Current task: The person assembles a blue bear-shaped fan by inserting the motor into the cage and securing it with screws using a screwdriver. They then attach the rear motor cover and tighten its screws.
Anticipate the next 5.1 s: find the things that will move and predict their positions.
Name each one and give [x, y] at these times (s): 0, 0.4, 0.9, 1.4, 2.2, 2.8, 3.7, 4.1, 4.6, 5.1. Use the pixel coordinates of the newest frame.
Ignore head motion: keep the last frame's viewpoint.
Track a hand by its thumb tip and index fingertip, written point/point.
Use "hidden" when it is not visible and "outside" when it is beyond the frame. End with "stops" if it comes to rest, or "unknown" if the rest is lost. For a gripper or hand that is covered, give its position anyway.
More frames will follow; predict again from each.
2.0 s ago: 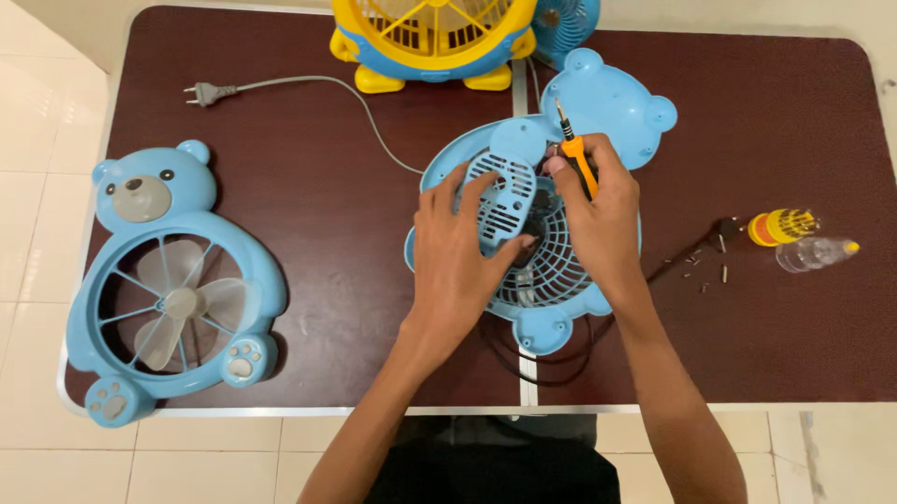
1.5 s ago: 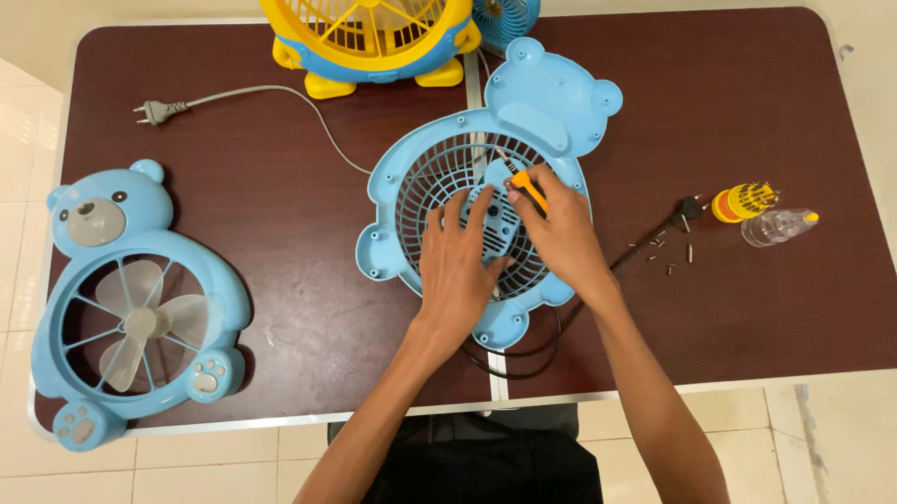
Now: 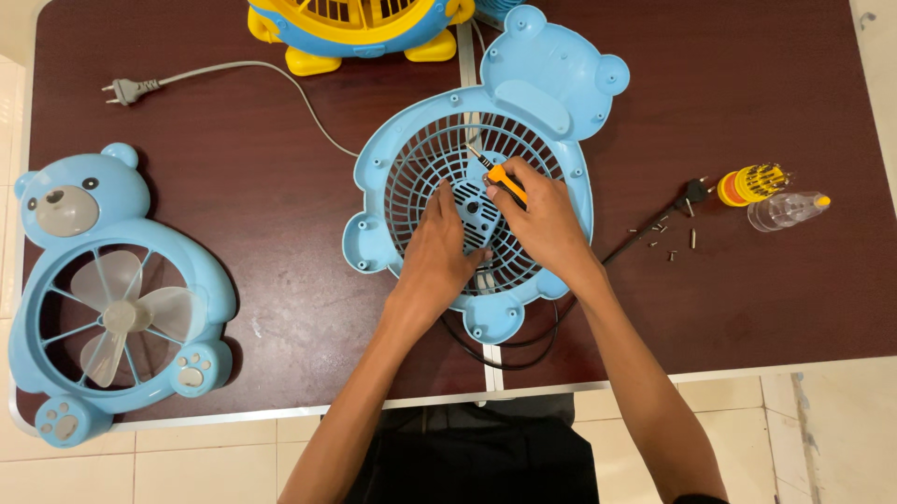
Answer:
left hand: [488, 258]/[442, 182] [486, 257]/[444, 183] [490, 255]/[448, 184] [488, 252]/[444, 187] [471, 244]/[446, 193] [459, 235]/[448, 213] [455, 219]/[443, 234] [453, 219]/[448, 203] [450, 207]/[448, 201] [454, 207]/[446, 202]
right hand: [488, 189]/[494, 183] [493, 187]/[500, 184] [503, 178]/[509, 176] [497, 184]/[505, 181] [488, 193]/[494, 185] [484, 199]/[494, 187] [485, 202]/[494, 192] [494, 188]/[504, 179] [500, 191]/[508, 177] [504, 189]/[515, 188]

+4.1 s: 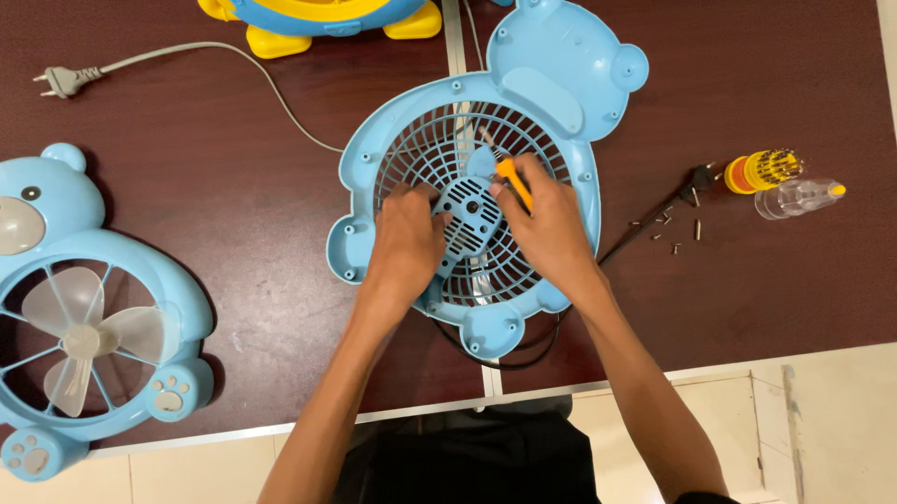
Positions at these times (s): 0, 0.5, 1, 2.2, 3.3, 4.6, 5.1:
yellow and black screwdriver: [507, 169] [507, 167] [513, 167] [487, 183] [460, 183] [462, 204] [456, 198]
left hand: [445, 215]/[439, 197] [442, 204]/[440, 195] [446, 202]/[436, 195] [444, 203]/[438, 198] [457, 236]/[437, 226] stops
right hand: [492, 184]/[502, 173] [497, 186]/[506, 169] [501, 184]/[513, 181] [485, 200]/[497, 183] [454, 195]/[458, 175] [460, 221]/[469, 195] [465, 218]/[458, 191]

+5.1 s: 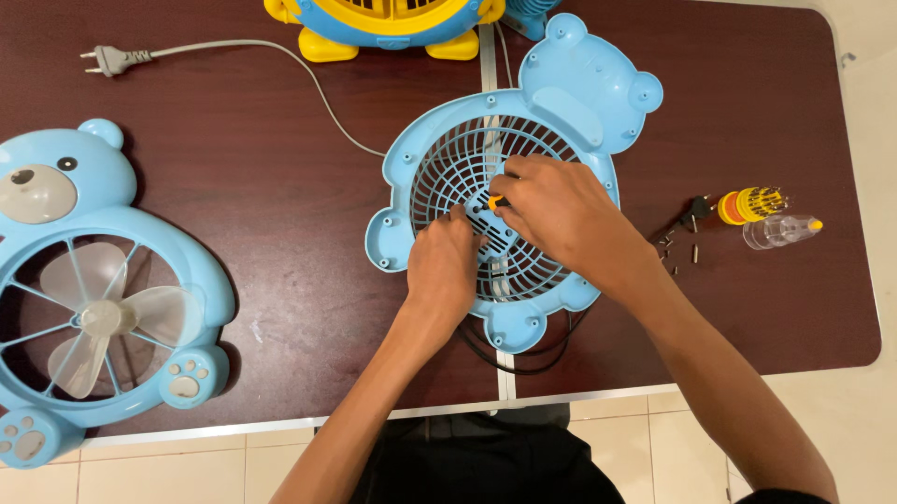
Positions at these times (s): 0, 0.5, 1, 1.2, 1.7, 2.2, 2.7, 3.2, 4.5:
right hand: [504, 221]/[499, 196] [485, 208]/[491, 181] [501, 200]/[487, 179] [475, 205]/[495, 182] [475, 205]/[501, 184] [477, 204]/[500, 181] [482, 209]/[503, 186] [495, 209]/[494, 182] [497, 212]/[487, 190]

